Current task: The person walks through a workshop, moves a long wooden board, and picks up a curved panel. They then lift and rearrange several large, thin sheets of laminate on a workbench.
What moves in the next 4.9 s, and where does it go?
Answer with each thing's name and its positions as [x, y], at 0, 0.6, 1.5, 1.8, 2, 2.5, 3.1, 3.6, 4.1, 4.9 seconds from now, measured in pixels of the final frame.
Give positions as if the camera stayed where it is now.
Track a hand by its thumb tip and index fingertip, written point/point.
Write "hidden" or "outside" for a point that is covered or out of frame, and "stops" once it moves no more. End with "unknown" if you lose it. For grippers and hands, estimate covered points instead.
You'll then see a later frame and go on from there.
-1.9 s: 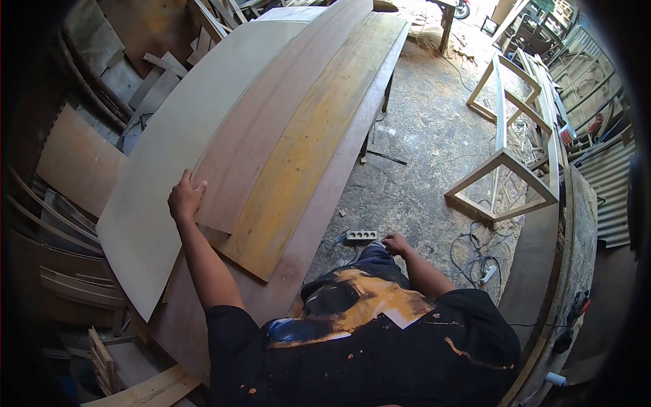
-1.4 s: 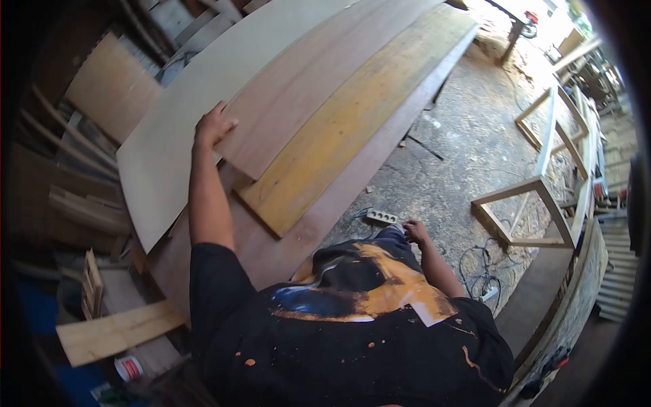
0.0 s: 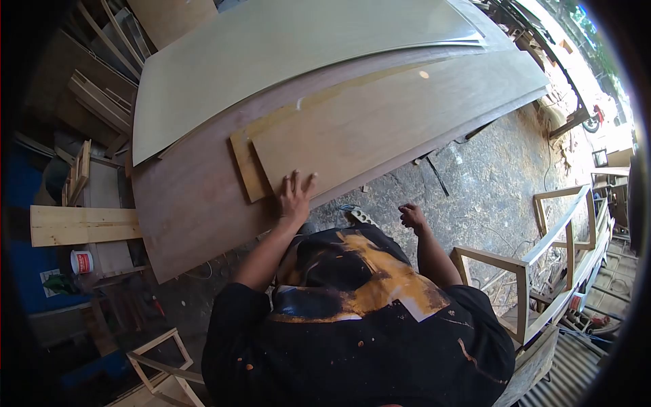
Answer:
long plywood board: [392, 118] [371, 129] [397, 111] [394, 109] [400, 111] [380, 108] stops
left hand: [302, 196]/[315, 175] [265, 211]/[252, 195] [277, 170]/[263, 156] [282, 172]/[273, 160] [280, 182]/[277, 177] [279, 273]/[277, 271] [237, 316]/[238, 315] [215, 354]/[217, 351] [164, 327]/[166, 326] [108, 258]/[109, 257]
right hand: [401, 208]/[400, 210] [427, 213]/[425, 214] [426, 207]/[425, 209] [430, 228]/[428, 229] [422, 222]/[420, 224] [381, 195]/[376, 197] [209, 259]/[211, 260] [184, 234]/[190, 231] [174, 220]/[180, 216] [109, 234]/[111, 235]

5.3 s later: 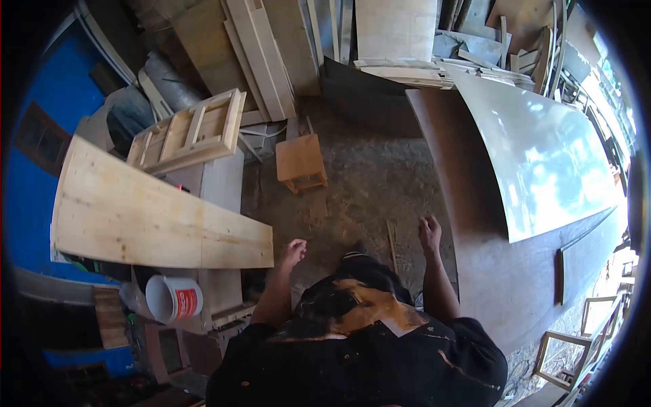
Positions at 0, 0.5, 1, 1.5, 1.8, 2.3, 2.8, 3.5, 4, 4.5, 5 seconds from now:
left hand: [305, 242]/[307, 240] [303, 192]/[304, 196] [325, 92]/[325, 93] [374, 91]/[375, 93] [394, 78]/[394, 80] [401, 82]/[401, 85] [401, 81]/[402, 84] [399, 83]/[400, 85] [400, 86]/[400, 88] [399, 86]/[399, 89] [398, 91]/[398, 93]
right hand: [425, 217]/[423, 221] [401, 119]/[401, 124] [427, 103]/[426, 106] [431, 85]/[431, 87] [431, 89]/[432, 91] [432, 92]/[435, 95] [431, 95]/[433, 99] [432, 101]/[434, 105] [434, 105]/[435, 109] stops

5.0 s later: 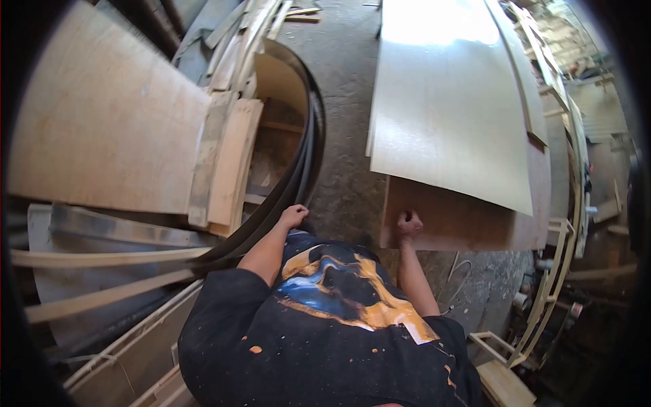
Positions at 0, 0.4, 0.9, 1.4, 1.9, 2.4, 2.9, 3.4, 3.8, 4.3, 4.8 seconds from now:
glossy cream laminate sheet with dark backing: [313, 171] [313, 171] [313, 171] [313, 163] [314, 170] [314, 164] [317, 154] [304, 149] [295, 142] [280, 158] [270, 114]
left hand: [305, 214]/[306, 214] [305, 212]/[307, 213] [305, 212]/[306, 213] [304, 204]/[291, 198] [313, 197]/[302, 188] [303, 191]/[304, 185] [301, 172]/[297, 166] [272, 130]/[264, 117] [226, 102]/[229, 89] [199, 126]/[209, 91] unknown
right hand: [405, 213]/[408, 210] [405, 213]/[408, 211] [403, 213]/[406, 210] [404, 211]/[406, 212] [405, 213]/[405, 214] [405, 215]/[405, 215] [404, 211]/[406, 210] [399, 210]/[399, 209] [364, 183]/[354, 186] [340, 189]/[325, 188] [295, 119]/[271, 116]

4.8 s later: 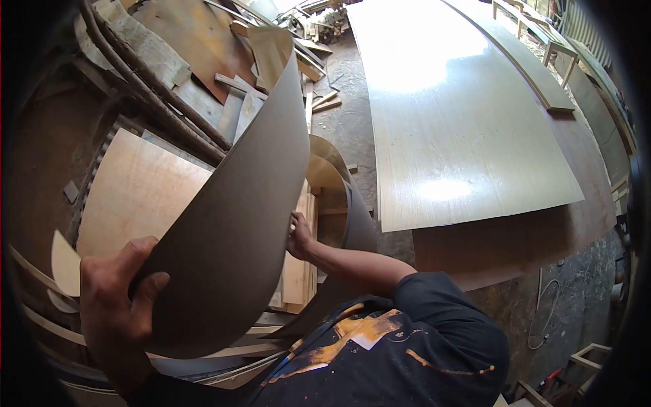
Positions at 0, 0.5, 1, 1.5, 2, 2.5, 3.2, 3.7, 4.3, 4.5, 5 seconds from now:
glossy cream laminate sheet with dark backing: [244, 219] [318, 108] [447, 163] [497, 147] [502, 128] [490, 114] [479, 122] [469, 115] [466, 105] [467, 102] [489, 107]
left hand: [158, 277]/[145, 238] [243, 275]/[255, 242] [440, 251]/[445, 244] [490, 234]/[491, 228] [514, 189]/[511, 182] [399, 217]/[392, 193] [380, 237]/[372, 229] [378, 206]/[370, 178] [373, 189]/[367, 166] [369, 169]/[368, 165] [409, 186]/[406, 184]
right hand: [295, 211]/[282, 212] [298, 112]/[285, 108] [417, 183]/[405, 174] [468, 242]/[451, 241] [465, 283]/[453, 266] [487, 149]/[482, 154] [552, 205]/[549, 201] [488, 255]/[495, 240] [478, 235]/[483, 227] [482, 230]/[485, 224] [525, 234]/[527, 227]

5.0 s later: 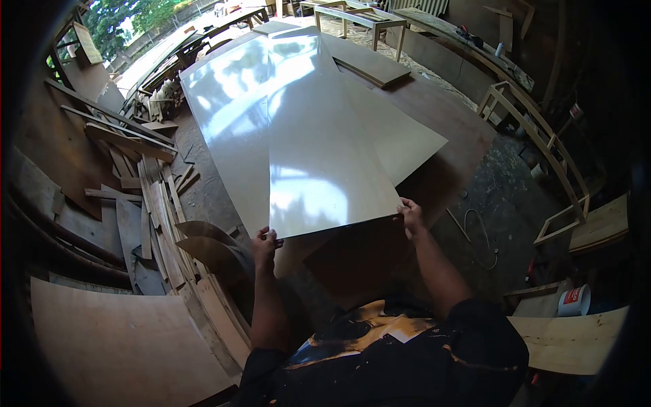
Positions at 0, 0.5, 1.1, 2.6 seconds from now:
glossy cream laminate sheet with dark backing: [315, 122] [386, 109] [396, 81] [426, 47]
left hand: [273, 230]/[271, 229] [384, 236]/[378, 234] [423, 170]/[417, 170] [460, 102]/[457, 103]
right hand: [399, 206]/[398, 199] [480, 187]/[476, 180] [484, 133]/[480, 129] [528, 134]/[525, 134]

